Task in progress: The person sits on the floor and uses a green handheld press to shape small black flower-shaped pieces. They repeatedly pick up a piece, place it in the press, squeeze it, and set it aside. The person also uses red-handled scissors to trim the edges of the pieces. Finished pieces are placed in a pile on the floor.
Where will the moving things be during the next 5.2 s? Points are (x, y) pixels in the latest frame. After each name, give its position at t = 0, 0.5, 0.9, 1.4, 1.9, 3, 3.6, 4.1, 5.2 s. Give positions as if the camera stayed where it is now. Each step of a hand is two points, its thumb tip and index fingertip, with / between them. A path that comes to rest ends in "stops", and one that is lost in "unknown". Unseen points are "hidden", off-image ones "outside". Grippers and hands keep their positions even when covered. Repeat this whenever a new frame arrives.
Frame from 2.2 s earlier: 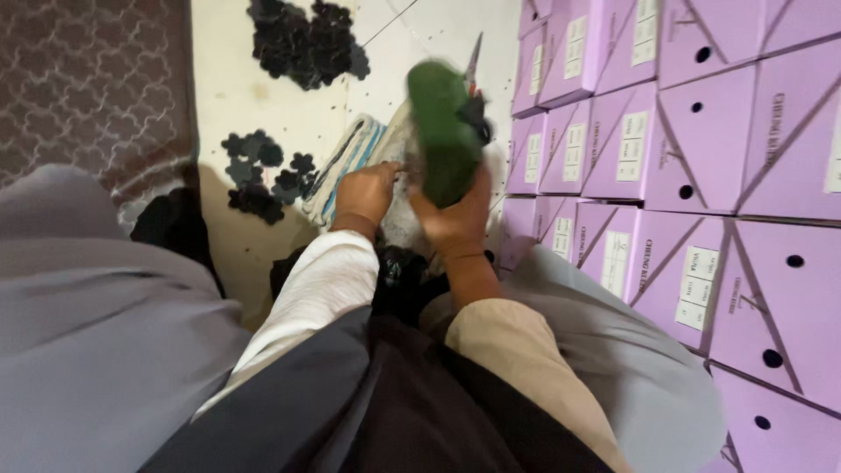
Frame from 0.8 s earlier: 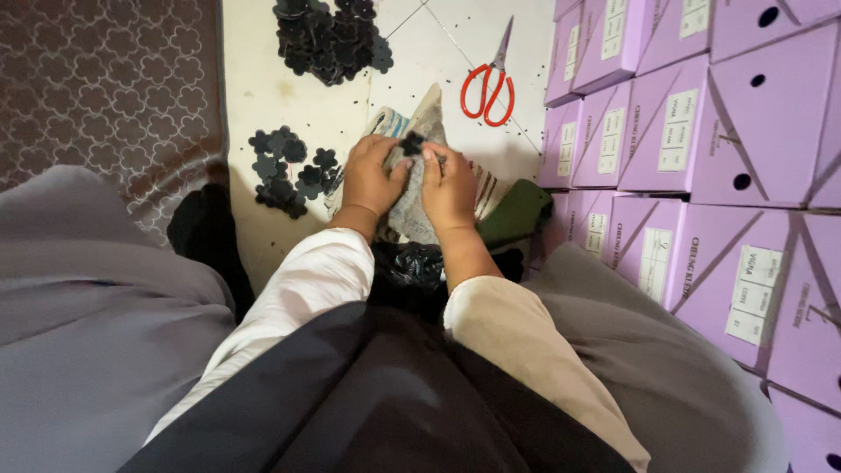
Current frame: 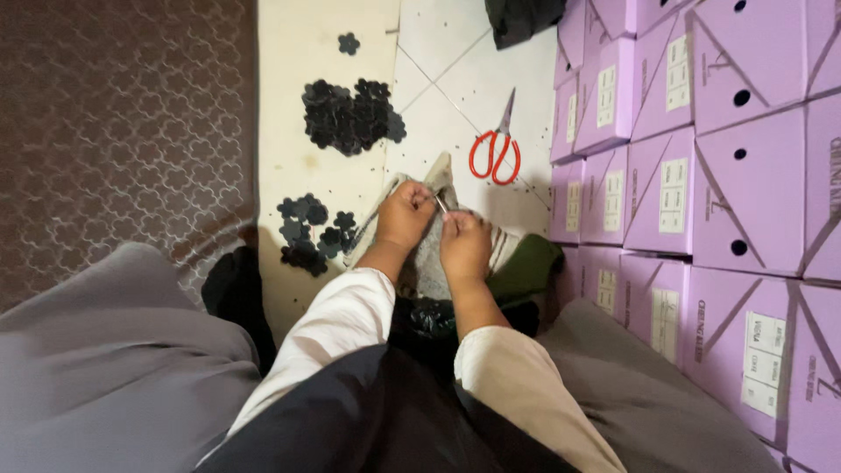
thin metal hole punch: (442, 206) (436, 210) (446, 228) (445, 225) (443, 231) (444, 228) (450, 226) (464, 232) (453, 236)
black flower-shaped piece: (426, 193) (405, 178) (387, 177) hidden hidden hidden hidden hidden hidden
black flower-shaped piece: hidden hidden hidden hidden hidden (301, 218) (381, 202) (421, 231) (431, 237)
left hand: (430, 199)/(426, 194) (406, 183)/(400, 176) (388, 183)/(383, 176) (351, 148)/(339, 140) (294, 228)/(277, 220) (303, 215)/(300, 212) (384, 201)/(379, 192) (421, 237)/(408, 224) (420, 240)/(420, 236)
right hand: (445, 216)/(450, 217) (435, 211)/(427, 226) (445, 234)/(446, 241) (445, 233)/(447, 241) (443, 239)/(449, 244) (442, 237)/(449, 238) (442, 225)/(449, 216) (457, 225)/(456, 224) (458, 222)/(454, 224)

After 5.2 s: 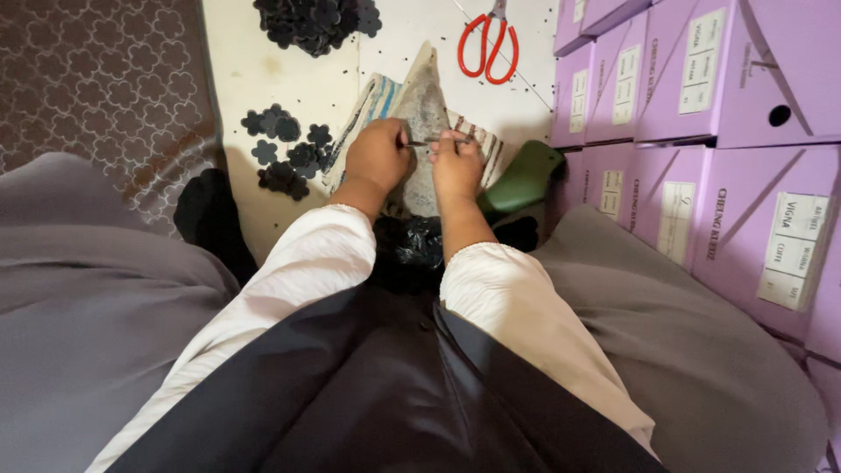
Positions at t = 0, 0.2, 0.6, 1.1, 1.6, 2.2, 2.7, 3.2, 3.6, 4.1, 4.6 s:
thin metal hole punch: (440, 142) (445, 142) (446, 140) (449, 141) (430, 144) (428, 141) (428, 144) (433, 142) (428, 143) (408, 129) (412, 133)
left hand: (403, 148)/(402, 143) (395, 140)/(400, 139) (393, 149)/(395, 124) (398, 147)/(375, 115) (400, 145)/(379, 130) (392, 142)/(383, 129) (402, 144)/(380, 135) (387, 140)/(379, 130) (401, 150)/(394, 121) (404, 135)/(404, 118) (410, 137)/(412, 128)
right hand: (444, 125)/(440, 127) (444, 125)/(443, 128) (446, 128)/(443, 132) (445, 132)/(444, 135) (428, 139)/(427, 140) (417, 142)/(419, 139) (416, 142)/(419, 141) (419, 140)/(422, 138) (415, 142)/(418, 140) (407, 133)/(414, 126) (416, 136)/(433, 123)

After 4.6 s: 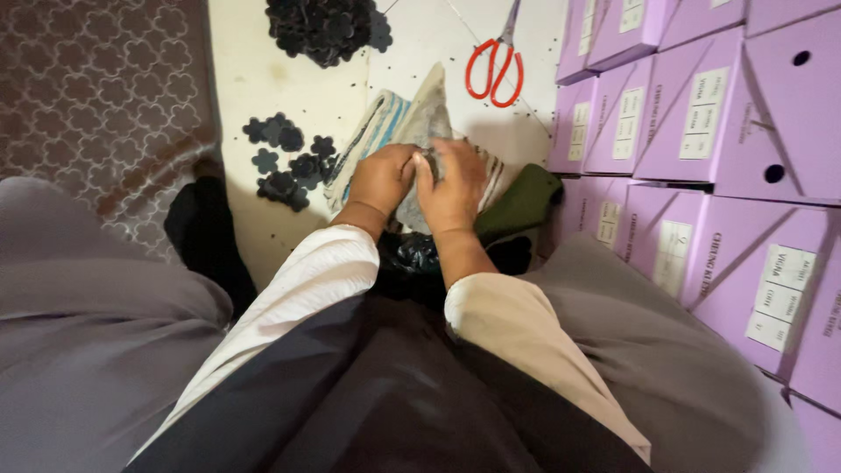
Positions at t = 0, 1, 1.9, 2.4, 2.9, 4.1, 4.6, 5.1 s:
green plastic shoe-last-shaped tool: (520, 201) (518, 186) (434, 145) (433, 148) (432, 151) (504, 103) (532, 170) (526, 199)
left hand: (417, 158)/(419, 149) (418, 161)/(419, 156) (417, 160)/(421, 155) (418, 156)/(421, 153) (411, 154)/(419, 149) (411, 161)/(420, 158) (419, 161)/(422, 157) (407, 177)/(381, 135)
right hand: (424, 158)/(442, 146) (473, 192)/(525, 204) (426, 205)/(470, 147) (425, 206)/(458, 150) (424, 207)/(457, 152) (434, 174)/(470, 145) (482, 189)/(534, 176) (431, 179)/(448, 140)

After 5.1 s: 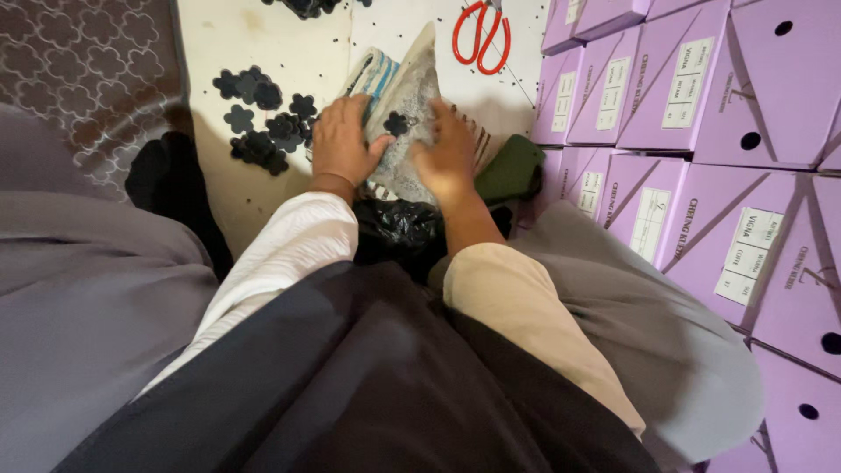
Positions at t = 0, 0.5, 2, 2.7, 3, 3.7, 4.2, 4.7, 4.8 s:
thin metal hole punch: (412, 102) (418, 82) (437, 131) (423, 128) (423, 132) (447, 132) (429, 125) (438, 131) (431, 125)
black flower-shaped piece: (396, 124) (406, 67) (341, 23) hidden hidden hidden hidden hidden hidden
black flower-shaped piece: hidden hidden hidden hidden hidden (287, 60) (395, 108) (395, 135) (395, 135)
left hand: (391, 141)/(365, 94) (406, 79)/(394, 49) (344, 35)/(337, 24) (245, 20)/(244, 14) (214, 104)/(204, 101) (281, 62)/(273, 50) (379, 115)/(383, 106) (385, 143)/(381, 125) (389, 142)/(384, 126)
right hand: (416, 143)/(434, 104) (424, 89)/(427, 79) (426, 128)/(418, 130) (417, 130)/(408, 148) (418, 135)/(410, 148) (441, 129)/(436, 135) (425, 131)/(420, 139) (427, 122)/(432, 112) (435, 119)/(432, 112)

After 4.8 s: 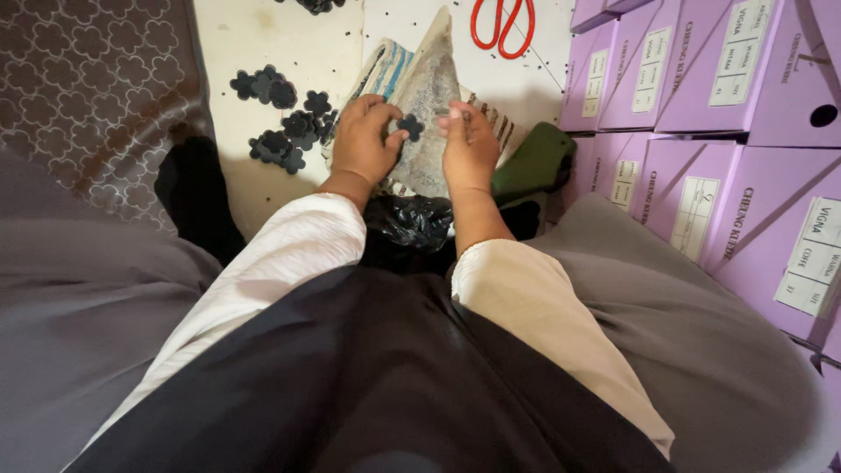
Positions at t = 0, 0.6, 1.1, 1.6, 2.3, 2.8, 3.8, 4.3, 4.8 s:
thin metal hole punch: (449, 114) (428, 126) (429, 124) (432, 127) (433, 121) (436, 124) (427, 122) (428, 122) (415, 116)
left hand: (405, 135)/(400, 118) (406, 130)/(378, 110) (406, 130)/(378, 113) (406, 126)/(378, 114) (408, 129)/(377, 114) (392, 119)/(376, 109) (418, 128)/(423, 113) (419, 128)/(425, 120) (414, 130)/(418, 119)
right hand: (453, 108)/(450, 101) (438, 119)/(439, 121) (433, 119)/(435, 121) (426, 128)/(432, 122) (428, 123)/(430, 120) (426, 122)/(427, 118) (418, 120)/(423, 119) (444, 125)/(541, 115) (491, 156)/(533, 187)

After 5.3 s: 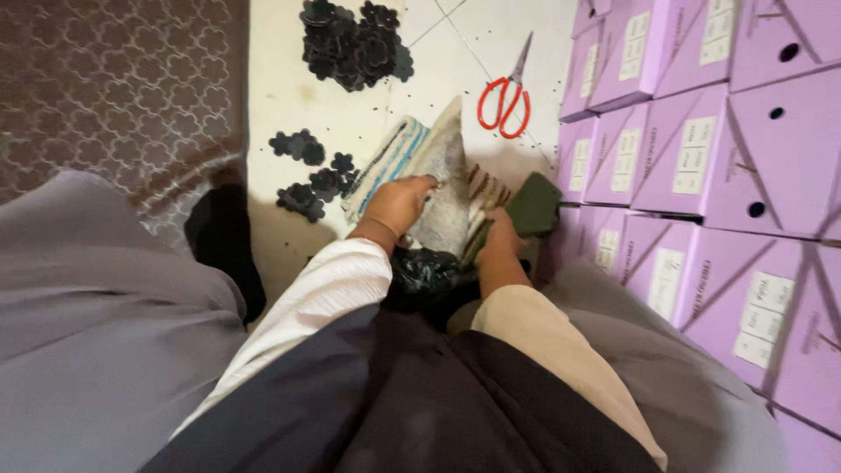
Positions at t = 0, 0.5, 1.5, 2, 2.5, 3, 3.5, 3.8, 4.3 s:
green plastic shoe-last-shaped tool: (528, 210) (471, 157) (450, 185) (450, 186) (456, 172) (521, 185) (539, 234) stops
thin metal hole punch: (434, 185) (442, 184) hidden hidden (436, 188) (434, 188) (443, 169) (450, 155) (463, 128)
black flower-shaped piece: (423, 193) (423, 193) (423, 193) (423, 193) (423, 193) (423, 193) (423, 193) (426, 189) (451, 104)
left hand: (422, 192)/(435, 183) (427, 190)/(437, 182) (426, 193)/(437, 186) (426, 196)/(432, 191) (428, 194)/(434, 187) (430, 194)/(433, 187) (404, 204)/(393, 169) (404, 199)/(397, 166) (458, 115)/(448, 100)
right hand: (492, 206)/(515, 221) (444, 204)/(502, 168) (436, 222)/(467, 184) (440, 227)/(475, 182) (439, 214)/(470, 180) (483, 211)/(531, 202) (486, 208)/(531, 196) (434, 188)/(435, 183) (473, 158)/(478, 145)

